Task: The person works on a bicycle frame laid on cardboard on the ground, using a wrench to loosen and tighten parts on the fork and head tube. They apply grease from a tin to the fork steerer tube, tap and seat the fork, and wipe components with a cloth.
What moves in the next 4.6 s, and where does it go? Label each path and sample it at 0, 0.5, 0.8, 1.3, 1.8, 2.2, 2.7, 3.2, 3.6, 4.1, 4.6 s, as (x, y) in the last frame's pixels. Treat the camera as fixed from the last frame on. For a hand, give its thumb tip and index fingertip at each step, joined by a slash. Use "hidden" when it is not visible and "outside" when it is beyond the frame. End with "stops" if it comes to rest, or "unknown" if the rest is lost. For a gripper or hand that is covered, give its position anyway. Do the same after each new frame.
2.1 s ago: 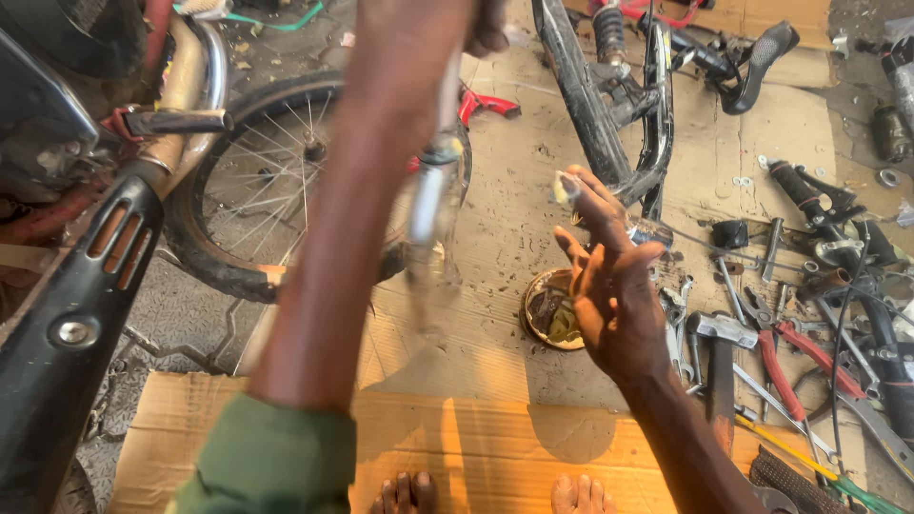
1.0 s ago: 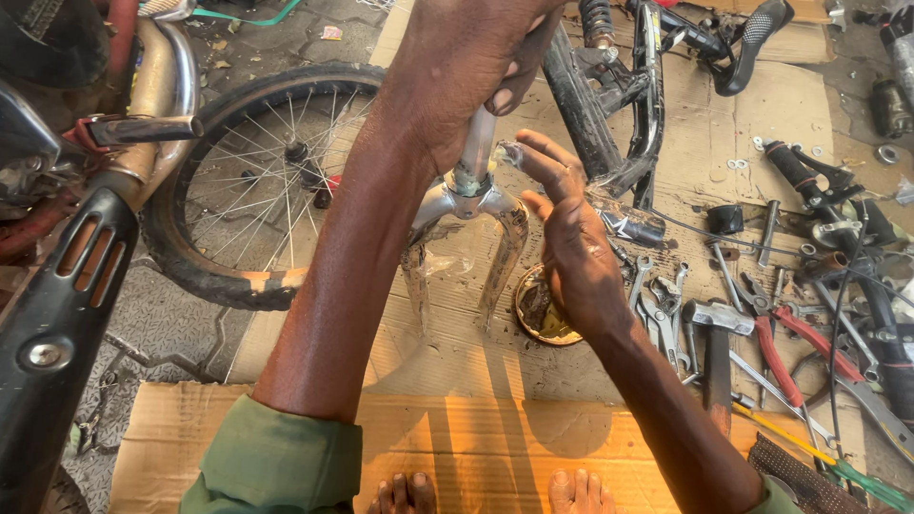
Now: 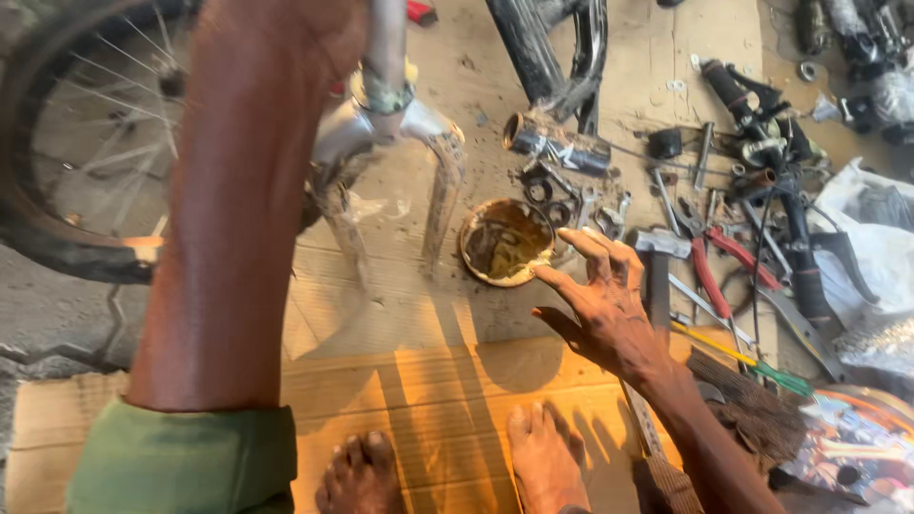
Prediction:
silver bicycle fork: hidden hidden hidden (406, 163) (398, 127) (423, 173) (375, 121) (386, 108) (360, 106) (399, 111) (436, 115)
round brown grease tin: (507, 243) (507, 243) (507, 243) (507, 243) (507, 243) (507, 243) (507, 243) (507, 243) (516, 233) (801, 283) (830, 299)
right hand: (535, 309)/(533, 264) (539, 294)/(527, 281) (637, 281)/(570, 239) (547, 139)/(475, 58) (554, 87)/(460, 37) (509, 193)/(441, 120) (504, 166)/(422, 83) (468, 238)/(454, 139) (475, 292)/(531, 200) (716, 302)/(876, 289) (635, 277)/(677, 255)

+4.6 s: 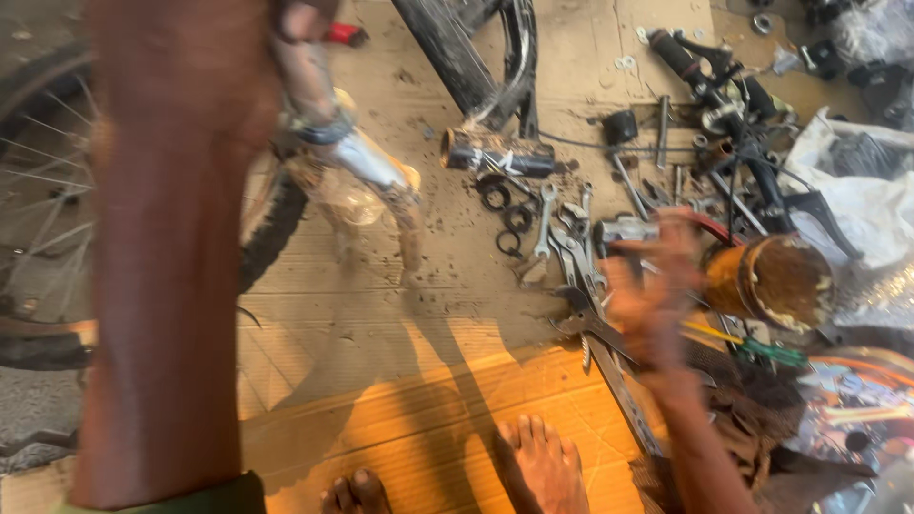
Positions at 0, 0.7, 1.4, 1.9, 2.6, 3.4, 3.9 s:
silver bicycle fork: (343, 154) (349, 138) (304, 120) (285, 155) (333, 149) (390, 168) (363, 170)
headset bearing ring: (508, 243) (543, 234) hidden outside (282, 111) (305, 119) (322, 125)
right hand: (609, 267)/(647, 240) (583, 229)/(590, 181) unknown

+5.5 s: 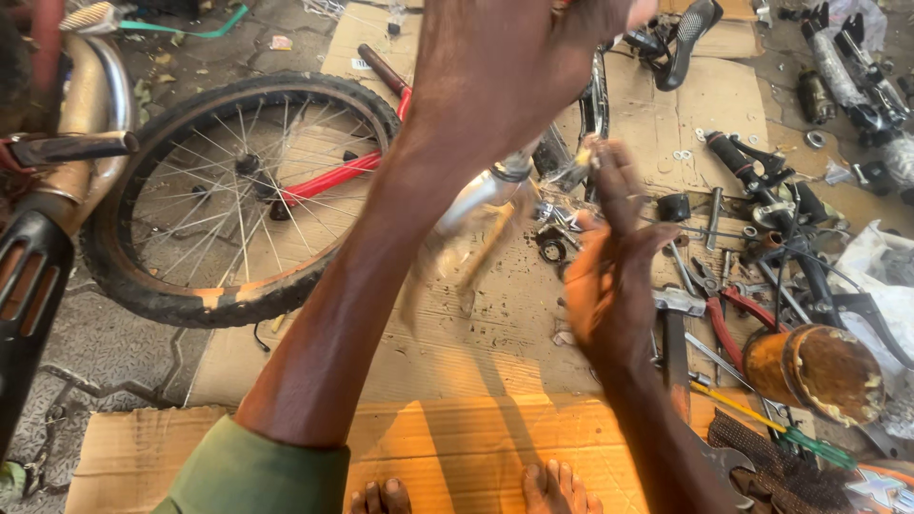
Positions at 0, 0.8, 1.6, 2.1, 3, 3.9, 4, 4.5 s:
silver bicycle fork: hidden (517, 207) (471, 207) (474, 207) (442, 209) (379, 219) (374, 220) (353, 223)
headset bearing ring: hidden (525, 177) (469, 189) (478, 186) (446, 184) hidden hidden hidden
brown cloth rag: (778, 468) (778, 468) (778, 468) (778, 468) (778, 468) (778, 468) (778, 468) outside
right hand: (647, 229)/(582, 164) (607, 188)/(550, 138) (597, 216)/(538, 152) (584, 169)/(502, 140) (537, 220)/(480, 163) (727, 360)/(683, 326) (694, 386)/(704, 357) outside

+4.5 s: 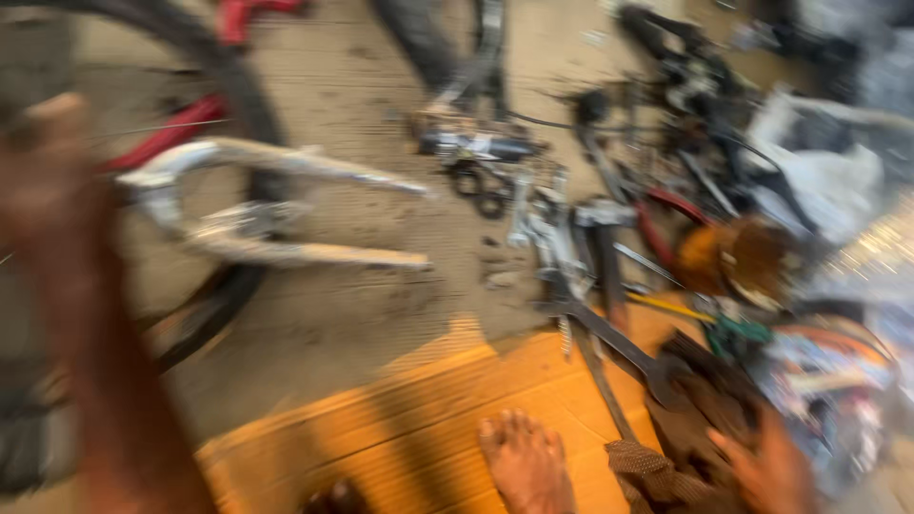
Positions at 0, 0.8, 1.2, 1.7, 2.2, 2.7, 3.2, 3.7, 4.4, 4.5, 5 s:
silver bicycle fork: (193, 193) (171, 207) (171, 207) (171, 207) (171, 207) (171, 207) (171, 207) (171, 207) (211, 193) (228, 184) outside
headset bearing ring: hidden (127, 202) (127, 202) (127, 202) (127, 202) (127, 202) (127, 202) (127, 202) (140, 185) (136, 174) hidden
brown cloth rag: (700, 421) (331, 288) (236, 198) (289, 186) (356, 165) (368, 155) (358, 170) (599, 324) hidden hidden hidden
left hand: (54, 77)/(26, 60) (391, 157)/(436, 159) (382, 190)/(430, 202) (360, 139)/(374, 142) (437, 199)/(426, 166) (422, 132)/(433, 146) (403, 130)/(406, 142) (573, 368)/(597, 302) (265, 198)/(236, 217) (254, 161)/(254, 177) outside
right hand: (708, 425)/(741, 400) (417, 245)/(396, 204) (425, 263)/(437, 153) (472, 164)/(460, 134) (474, 156)/(476, 116) (476, 151)/(472, 107) (468, 148)/(468, 97) (634, 264)/(611, 253) (510, 242)/(512, 202) (516, 230)/(519, 187) (558, 233)/(554, 217)

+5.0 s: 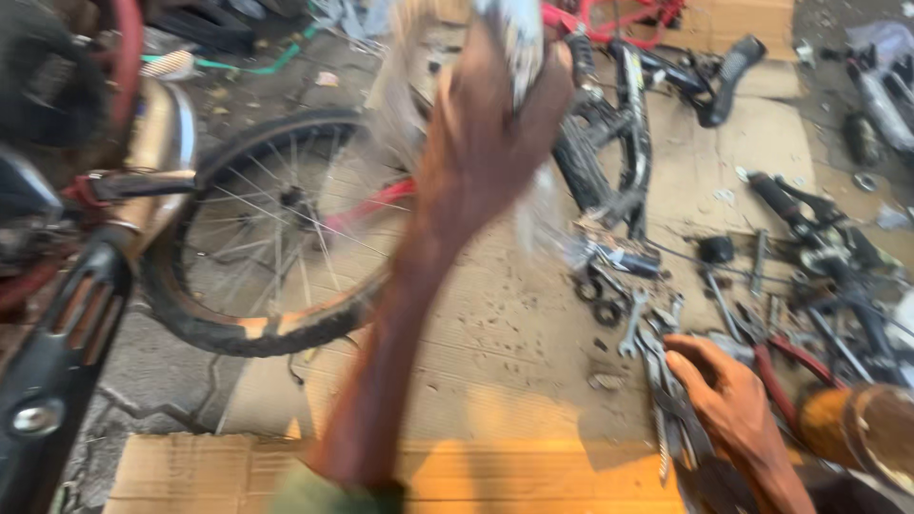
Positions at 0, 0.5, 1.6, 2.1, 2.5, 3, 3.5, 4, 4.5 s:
silver bicycle fork: (493, 50) (413, 140) (392, 181) (391, 210) (422, 194) (506, 227) (520, 234) (527, 239) (538, 244)
headset bearing ring: hidden hidden (424, 192) (422, 219) (456, 203) hidden hidden hidden hidden
black bicycle frame: (607, 143) (607, 143) (607, 143) (607, 143) (607, 143) (607, 143) (607, 143) (601, 162) (600, 147)
left hand: (541, 86)/(513, 64) (386, 179)/(368, 171) (370, 214)/(356, 199) (370, 243)/(355, 232) (411, 211)/(392, 208) (504, 249)/(487, 257) (507, 260)/(503, 254) (509, 267)/(507, 261) (533, 265)/(528, 257)
right hand: (674, 361)/(670, 346) (685, 380)/(683, 366) (666, 385)/(665, 375) (652, 368)/(653, 357) (660, 275)/(642, 273) (666, 274)/(646, 274) (692, 285)/(659, 285) (661, 254)/(636, 251) (658, 243)/(636, 240)

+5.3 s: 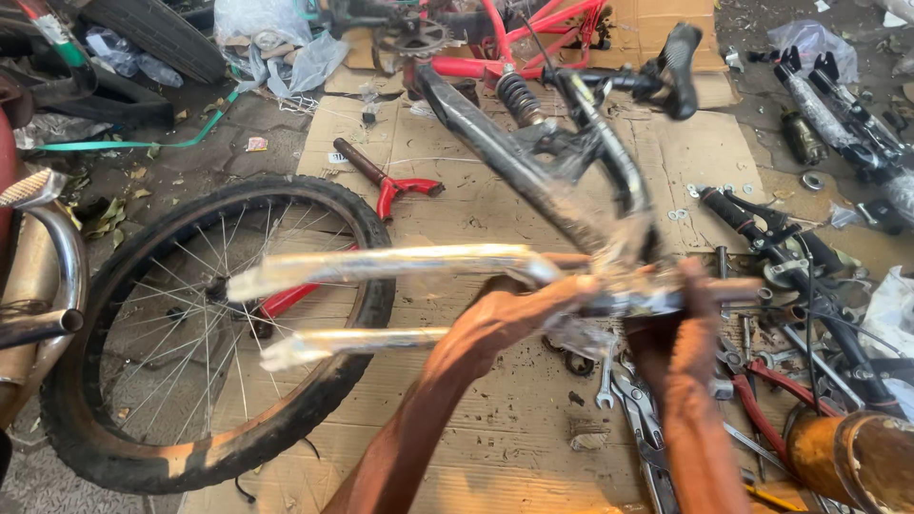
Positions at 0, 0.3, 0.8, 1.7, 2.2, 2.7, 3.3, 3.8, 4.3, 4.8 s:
silver bicycle fork: (521, 278) (604, 297) (600, 333) (653, 315) (634, 284) (538, 288) (485, 291) (486, 292) (496, 264) (491, 280)
black bicycle frame: (564, 157) (595, 159) (619, 187) (702, 242) (652, 221) (581, 190) (459, 130) (450, 123) (479, 104) (478, 121)
left hand: (582, 289)/(586, 273) (681, 281)/(670, 268) (691, 370)/(637, 320) (634, 338)/(571, 321) (581, 321)/(533, 325) (487, 307)/(480, 307) (464, 309)/(449, 307) (511, 296)/(487, 288) (518, 272)/(498, 267) (360, 349)/(333, 321)
right hand: (695, 266)/(671, 266) (791, 257)/(730, 259) (750, 283)/(752, 288) (822, 236)/(785, 239) unknown

